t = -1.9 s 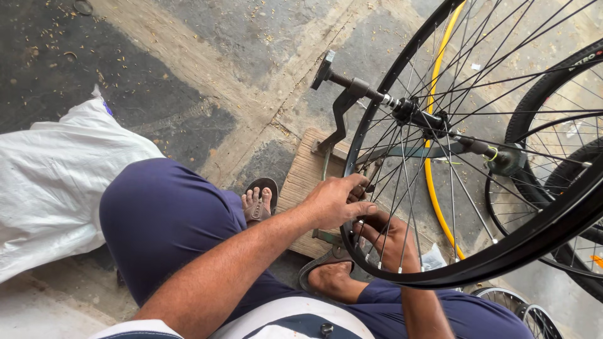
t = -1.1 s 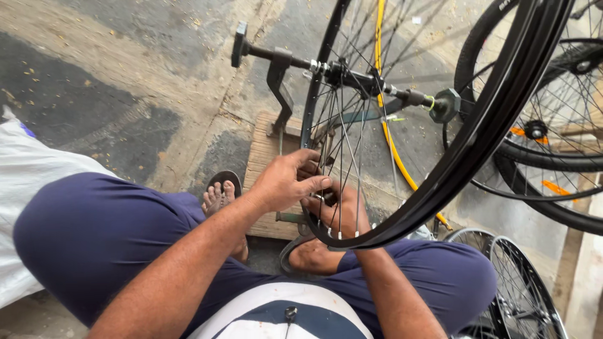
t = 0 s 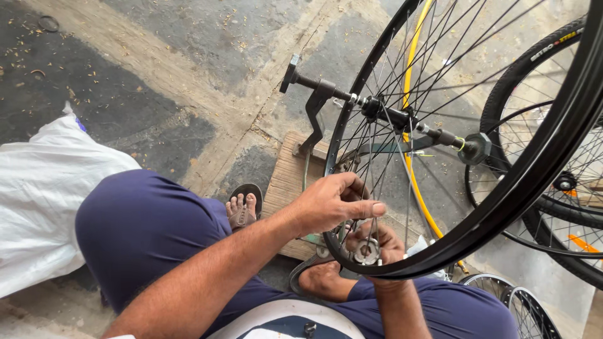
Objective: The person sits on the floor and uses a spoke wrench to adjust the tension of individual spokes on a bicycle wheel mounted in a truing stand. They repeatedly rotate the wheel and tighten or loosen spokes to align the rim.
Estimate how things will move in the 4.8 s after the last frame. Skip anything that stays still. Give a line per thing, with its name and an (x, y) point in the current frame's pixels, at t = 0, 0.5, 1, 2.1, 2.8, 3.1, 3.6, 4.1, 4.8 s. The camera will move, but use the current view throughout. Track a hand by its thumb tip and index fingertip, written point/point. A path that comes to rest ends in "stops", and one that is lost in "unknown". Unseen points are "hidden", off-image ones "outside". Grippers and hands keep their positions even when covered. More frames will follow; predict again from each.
black spoked bicycle wheel without tire: (388, 115) (395, 114) (381, 112) (402, 114) (392, 115) (393, 114) stops
round metal spoke wrench: (367, 251) (344, 217) (329, 215) (344, 220) (341, 222) (345, 228) (338, 224) (356, 224) (347, 224)
left hand: (377, 210)/(363, 200) (357, 204)/(348, 176) (345, 198)/(338, 174) (358, 225)/(353, 225) (346, 204)/(347, 199) (345, 236)/(347, 223) (361, 199)/(348, 169) (367, 207)/(351, 164) (358, 203)/(347, 161)
right hand: (382, 254)/(362, 230) (339, 224)/(339, 211) (327, 223)/(328, 210) (349, 222)/(347, 208) (348, 232)/(346, 218) (356, 242)/(355, 230) (345, 230)/(339, 216) (349, 220)/(350, 221) (349, 222)/(347, 215)

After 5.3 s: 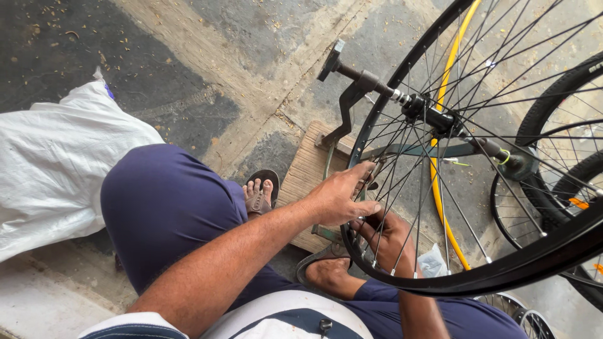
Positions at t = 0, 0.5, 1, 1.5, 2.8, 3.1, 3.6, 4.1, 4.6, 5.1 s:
black spoked bicycle wheel without tire: (432, 116) (430, 116) (429, 117) (431, 116) (436, 115) (435, 115) (434, 115) (433, 116) (423, 117) (408, 118)
round metal spoke wrench: (359, 222) (368, 242) (363, 229) (356, 225) (379, 226) (370, 226) (365, 226) (363, 222) (358, 219) (339, 219)
left hand: (377, 208)/(371, 163) (393, 215)/(375, 164) (389, 213)/(372, 160) (381, 211)/(372, 158) (385, 212)/(374, 163) (386, 211)/(374, 162) (384, 211)/(373, 162) (383, 212)/(371, 161) (373, 199)/(367, 156) (360, 204)/(358, 175)
right hand: (354, 222)/(356, 215) (384, 248)/(371, 220) (356, 238)/(364, 218) (366, 226)/(364, 216) (380, 230)/(380, 210) (371, 225)/(370, 219) (361, 230)/(364, 220) (354, 229)/(360, 221) (362, 222)/(359, 207) (349, 228)/(343, 211)

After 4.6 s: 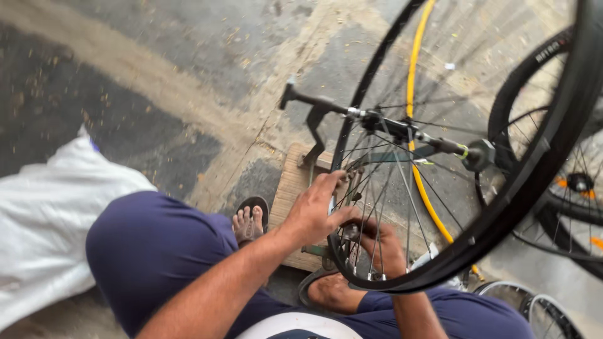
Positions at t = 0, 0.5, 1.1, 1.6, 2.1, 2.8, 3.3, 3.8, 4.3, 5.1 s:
round metal spoke wrench: (351, 232) (331, 235) (353, 218) (369, 212) (363, 213) (345, 226) (342, 226) (354, 230) (353, 241) (352, 232)
left hand: (356, 210)/(344, 170) (346, 217)/(341, 189) (350, 204)/(347, 198) (327, 279)/(335, 262) (349, 295)/(351, 273) (356, 198)/(343, 180) (350, 197)/(345, 184) (351, 210)/(350, 204) (356, 234)/(346, 221) (361, 238)/(345, 218)
right hand: (355, 233)/(350, 220) (342, 242)/(334, 225) (346, 215)/(346, 208) (364, 215)/(370, 205) (359, 221)/(365, 204) (349, 232)/(347, 216) (337, 230)/(345, 229) (360, 234)/(357, 220) (353, 259)/(356, 245) (356, 268)/(357, 260)

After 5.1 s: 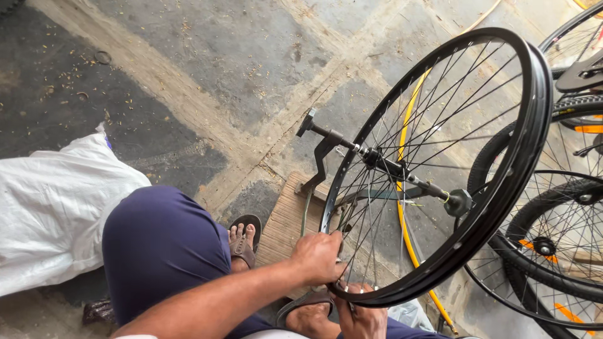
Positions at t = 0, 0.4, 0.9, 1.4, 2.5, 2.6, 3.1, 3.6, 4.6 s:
black spoked bicycle wheel without tire: (386, 165) (386, 166) (386, 165) (386, 164) (385, 166) (385, 165) (382, 166) (386, 166) (369, 167)
round metal spoke wrench: (338, 259) (349, 272) (349, 279) (330, 243) (337, 259) (342, 272) (334, 263) (343, 250) (323, 254)
left hand: (346, 266)/(333, 245) (356, 286)/(353, 270) (344, 273)/(361, 276) (335, 255)/(334, 240) (347, 267)/(337, 248) (352, 282)/(349, 263) (331, 272)/(332, 255) (351, 244)/(345, 217) (334, 239)/(333, 214)
right hand: (338, 295)/(339, 287) (353, 303)/(359, 293) (351, 304)/(363, 294) (347, 300)/(360, 294) (342, 300)/(352, 292) (352, 304)/(359, 298) (347, 279)/(350, 268) (344, 260)/(345, 244) (315, 250)/(322, 246)

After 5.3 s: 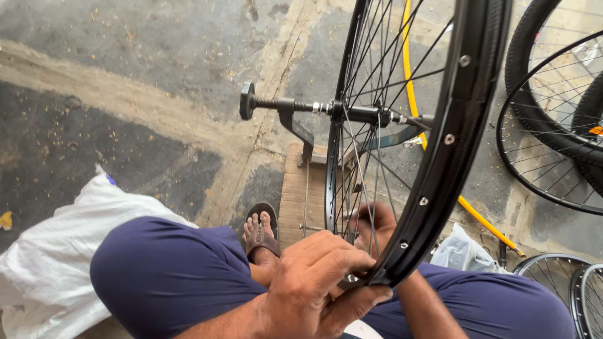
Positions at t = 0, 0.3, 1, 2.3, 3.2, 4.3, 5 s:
black spoked bicycle wheel without tire: (361, 114) (361, 113) (362, 114) (377, 108) (379, 108) (376, 108) (371, 111)
round metal spoke wrench: (363, 216) (378, 206) (369, 208) (355, 227) (356, 232) (355, 241) (353, 233)
left hand: (386, 294)/(369, 266) (337, 275)/(338, 256) (328, 279)/(332, 258) (354, 210)/(353, 199) (353, 225)/(355, 211) (360, 250)/(354, 231) (353, 245)/(354, 221)
right hand: (357, 219)/(361, 208) (382, 209)/(382, 195) (374, 208)/(370, 198) (360, 232)/(358, 214) (362, 237)/(364, 220) (368, 273)/(368, 266) (376, 281)/(383, 265)

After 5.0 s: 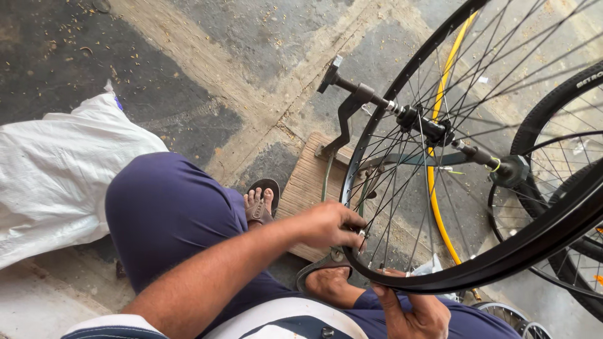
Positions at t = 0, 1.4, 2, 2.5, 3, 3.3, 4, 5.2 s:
black spoked bicycle wheel without tire: (425, 126) (422, 128) (406, 128) (407, 128) (417, 127) (412, 127) (411, 128) (421, 126)
round metal spoke wrench: (361, 234) (351, 231) (348, 222) (348, 213) (351, 248) (349, 225) (357, 225) (355, 222)
left hand: (360, 245)/(364, 223) (375, 208)/(362, 174) (362, 213)/(358, 175) (364, 215)/(358, 175) (382, 216)/(362, 186) (371, 209)/(360, 177) (369, 208)/(365, 181) (376, 207)/(369, 179)
right hand: (378, 283)/(388, 271) (359, 232)/(355, 223) (343, 224)/(341, 211) (331, 214)/(341, 198) (354, 251)/(343, 233) (332, 222)/(343, 215) (355, 220)/(351, 212) (345, 225)/(348, 214)

